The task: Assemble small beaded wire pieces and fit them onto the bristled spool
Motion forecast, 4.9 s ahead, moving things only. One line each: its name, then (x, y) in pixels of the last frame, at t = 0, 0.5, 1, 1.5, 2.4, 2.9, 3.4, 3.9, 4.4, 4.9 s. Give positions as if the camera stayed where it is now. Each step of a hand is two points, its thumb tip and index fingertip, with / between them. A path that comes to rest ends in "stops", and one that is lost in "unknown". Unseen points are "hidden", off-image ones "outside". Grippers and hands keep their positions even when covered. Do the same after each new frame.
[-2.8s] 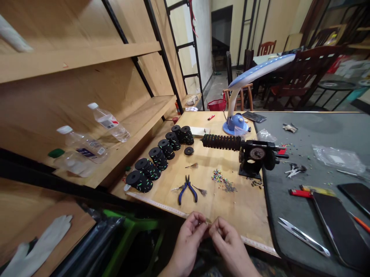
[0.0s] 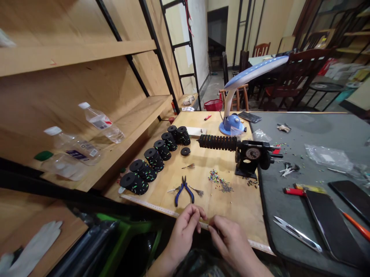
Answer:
gray wire bundle with white stem: (175, 189) (175, 189) (175, 189) (175, 189) (176, 189) (175, 187) (207, 233) (209, 235) (206, 232) (205, 231)
left hand: (200, 210)/(204, 219) (200, 207)/(196, 217) (191, 232)/(185, 240) (196, 229)/(196, 243) (173, 193)/(175, 195) (178, 190)/(178, 192) (213, 232)/(208, 234) (216, 233)/(212, 238) (214, 230)/(210, 236) (212, 231)/(210, 235)
right hand: (211, 226)/(210, 236) (217, 217)/(217, 228) (229, 182)/(224, 182) (237, 218)/(224, 202) unknown

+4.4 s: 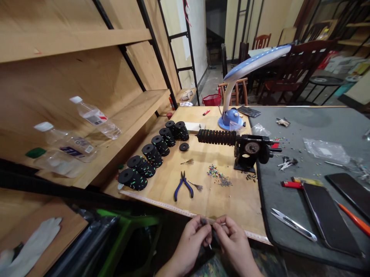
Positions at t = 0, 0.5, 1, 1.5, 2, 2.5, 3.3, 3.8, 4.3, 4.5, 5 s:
right hand: (214, 222)/(215, 230) (213, 224)/(215, 235) (212, 222)/(214, 230) (213, 218)/(215, 225) (213, 217)/(215, 226) (212, 219)/(213, 227) (216, 220)/(216, 229) (211, 226)/(214, 238) stops

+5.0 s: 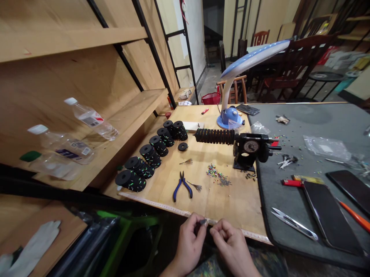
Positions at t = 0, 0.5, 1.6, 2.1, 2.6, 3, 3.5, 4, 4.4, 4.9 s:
left hand: (206, 222)/(206, 227) (204, 223)/(207, 227) (204, 224)/(208, 226) (203, 225)/(209, 226) (203, 224)/(208, 224) (202, 226)/(208, 225) (204, 228)/(212, 228) (207, 229)/(213, 229) (210, 224)/(212, 230) (214, 226)/(210, 231)
right hand: (212, 229)/(215, 239) (211, 228)/(215, 239) (211, 227)/(215, 238) (211, 224)/(214, 235) (211, 227)/(214, 238) (210, 225)/(214, 237) (210, 222)/(211, 230) (212, 221)/(211, 224) (215, 216)/(215, 224) (217, 215)/(219, 224)

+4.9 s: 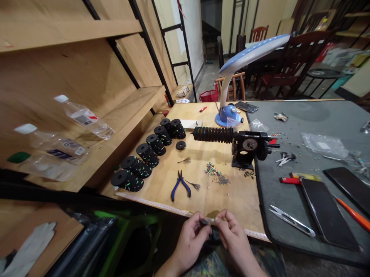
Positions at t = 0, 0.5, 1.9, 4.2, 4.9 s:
gray wire bundle with white stem: (204, 223) (200, 222) (199, 216) (170, 181) (170, 181)
brown wire bundle with orange beads: (184, 160) (184, 160) (184, 160) (188, 178) (210, 217)
left hand: (212, 225)/(208, 230) (212, 221)/(211, 225) (215, 209)/(211, 217) (193, 179)/(192, 182) (218, 216)/(210, 223)
right hand: (215, 214)/(217, 222) (212, 218)/(214, 226) (219, 217)/(222, 226) (225, 208)/(224, 217) (215, 212)/(216, 220)

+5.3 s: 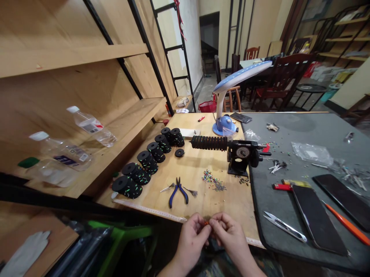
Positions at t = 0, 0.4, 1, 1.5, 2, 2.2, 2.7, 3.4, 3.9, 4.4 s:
left hand: (216, 224)/(206, 229) (215, 221)/(211, 222) (213, 221)/(210, 225) (211, 221)/(207, 225) (211, 220)/(206, 224) (212, 221)/(207, 226) (210, 221)/(206, 226) (213, 221)/(210, 229) (214, 222)/(211, 231) (215, 224)/(212, 232)
right hand: (209, 218)/(210, 225) (214, 216)/(213, 223) (217, 216)/(217, 225) (218, 220)/(219, 231) (216, 220)/(218, 231) (216, 219)/(218, 230) (216, 220)/(219, 231) (215, 218)/(215, 227) (213, 219)/(212, 226) (217, 215)/(216, 222)

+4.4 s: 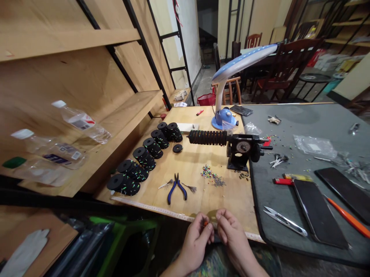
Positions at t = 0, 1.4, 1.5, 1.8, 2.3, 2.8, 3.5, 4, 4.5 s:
brown wire bundle with orange beads: (205, 222) hidden hidden hidden (196, 215) hidden hidden hidden (173, 161)
left hand: (214, 221)/(211, 229) (203, 207)/(207, 211) (202, 203)/(206, 206) (189, 196)/(193, 197) (211, 219)/(209, 212) (206, 209)/(204, 218) (201, 215)/(201, 225) (200, 214)/(201, 223) (177, 167)/(178, 162)
right hand: (217, 211)/(216, 218) (214, 223)/(217, 232) (216, 224)/(219, 232) (221, 220)/(224, 227) (221, 217)/(223, 226) (220, 221)/(223, 230) (225, 200)/(224, 189) (201, 220)/(197, 221) (213, 211)/(215, 222)

